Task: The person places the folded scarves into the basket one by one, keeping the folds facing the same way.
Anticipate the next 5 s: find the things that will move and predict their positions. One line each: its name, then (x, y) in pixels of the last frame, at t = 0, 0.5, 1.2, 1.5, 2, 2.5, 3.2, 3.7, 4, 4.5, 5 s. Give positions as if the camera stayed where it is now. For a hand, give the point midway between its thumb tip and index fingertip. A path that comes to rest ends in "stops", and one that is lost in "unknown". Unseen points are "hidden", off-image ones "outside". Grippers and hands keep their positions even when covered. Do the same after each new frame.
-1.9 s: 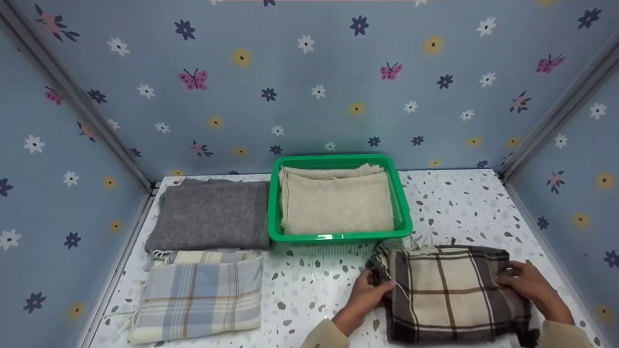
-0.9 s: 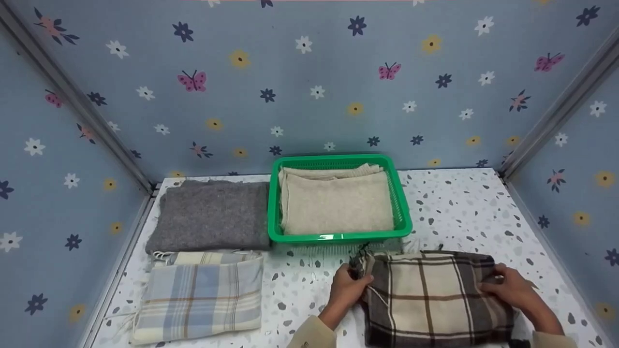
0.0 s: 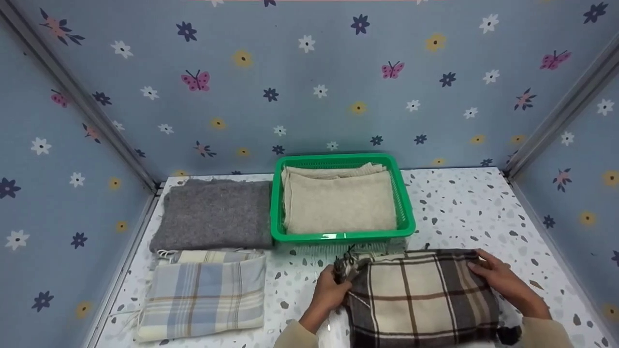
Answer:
brown and cream plaid scarf: (422, 297) (403, 300) (386, 303) (378, 303) (368, 303) (364, 303) (363, 303) (363, 303) (364, 305) (362, 304) (360, 277)
right hand: (461, 251) (441, 260) (424, 264) (418, 263) (409, 262) (404, 263) (405, 264) (400, 265) (402, 264) (408, 264) (411, 242)

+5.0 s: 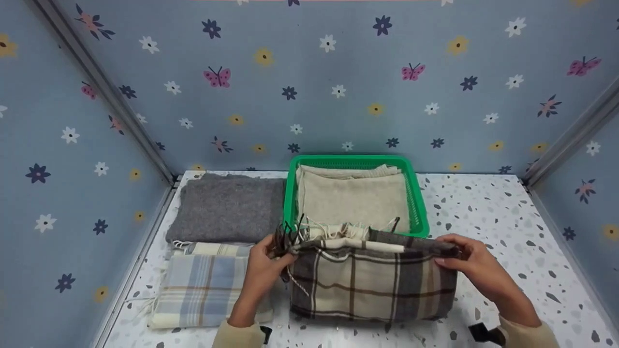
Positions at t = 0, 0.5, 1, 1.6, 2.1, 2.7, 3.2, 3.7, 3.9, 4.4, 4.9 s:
brown and cream plaid scarf: (371, 277) (372, 247) (371, 223) (369, 198) (363, 196) stops
light blue and cream plaid scarf: (211, 285) (211, 285) (211, 285) (211, 285) (211, 285) (211, 285) (211, 285) (211, 285) (211, 285) (211, 285) (232, 283)
left hand: (287, 240) (285, 209) (286, 189) (287, 168) (287, 171) (280, 184) (246, 205) (209, 224) (194, 230) (172, 248) (175, 251)
right hand: (425, 246) (427, 212) (428, 190) (427, 169) (415, 171) (408, 176) (410, 193) (409, 212) (399, 223) (370, 254) (357, 269)

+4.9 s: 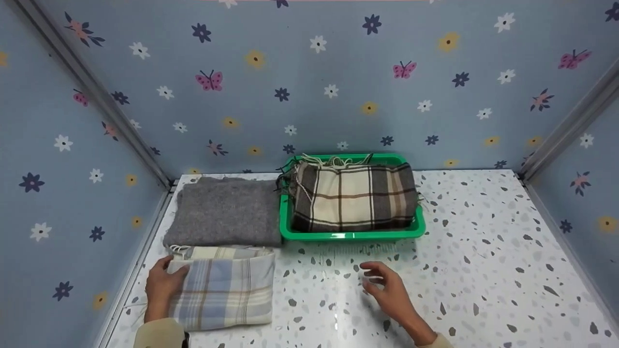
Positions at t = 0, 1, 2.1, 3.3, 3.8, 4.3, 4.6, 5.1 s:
light blue and cream plaid scarf: (220, 287) (221, 286) (226, 292) (233, 296) (235, 295) (235, 295) (236, 297) (240, 300)
left hand: (172, 256) (178, 263) (188, 267) (195, 269) (198, 269) (200, 272) (199, 275) (207, 271)
right hand: (354, 268) (337, 279) (301, 273) (280, 265) (282, 265) (285, 268) (288, 269) (295, 270)

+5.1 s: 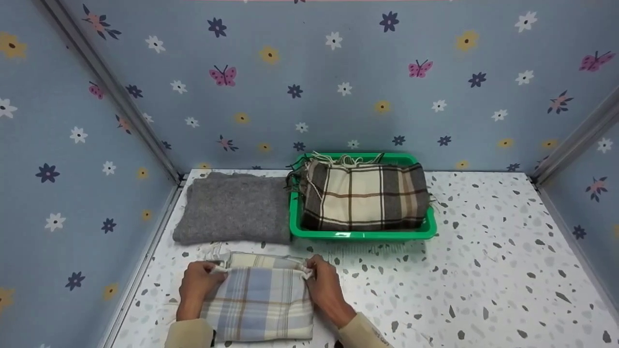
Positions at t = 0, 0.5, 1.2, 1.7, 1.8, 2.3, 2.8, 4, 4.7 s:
light blue and cream plaid scarf: (260, 297) (272, 299) (287, 301) (295, 303) (296, 303) (307, 304) (318, 304) (339, 302) (348, 301)
left hand: (215, 266) (227, 269) (242, 272) (249, 272) (250, 272) (261, 274) (270, 275) (287, 273) (300, 268)
right hand: (303, 268) (314, 269) (330, 272) (337, 273) (338, 274) (346, 275) (359, 276) (379, 274) (391, 272)

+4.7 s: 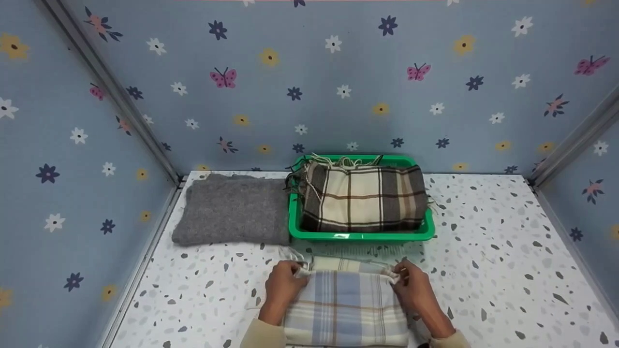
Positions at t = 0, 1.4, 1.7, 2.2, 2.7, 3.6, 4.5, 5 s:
light blue and cream plaid scarf: (347, 303) (364, 300) (366, 300) (369, 299) (370, 300) (371, 300) (372, 301) (376, 296)
left hand: (299, 270) (316, 268) (318, 267) (321, 267) (322, 265) (320, 261) (323, 262) (328, 261)
right hand: (389, 273) (405, 271) (407, 271) (411, 271) (411, 270) (409, 262) (412, 261) (417, 258)

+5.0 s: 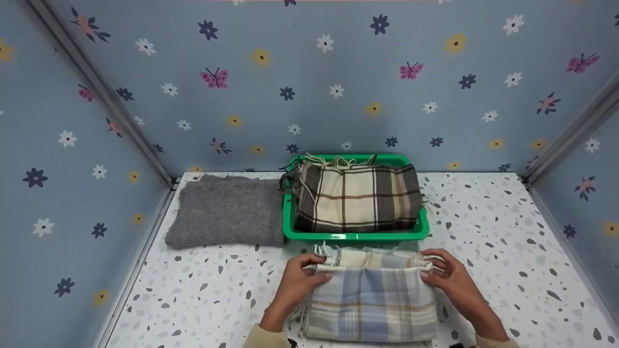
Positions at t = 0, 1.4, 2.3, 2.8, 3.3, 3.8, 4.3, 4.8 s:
light blue and cream plaid scarf: (370, 297) (367, 272) (364, 257) (361, 247) (360, 238) (361, 228) (360, 219) (360, 210)
left hand: (322, 262) (313, 243) (311, 229) (309, 221) (308, 214) (308, 204) (309, 196) (310, 188)
right hand: (411, 257) (411, 232) (409, 219) (408, 211) (408, 203) (408, 194) (409, 186) (410, 179)

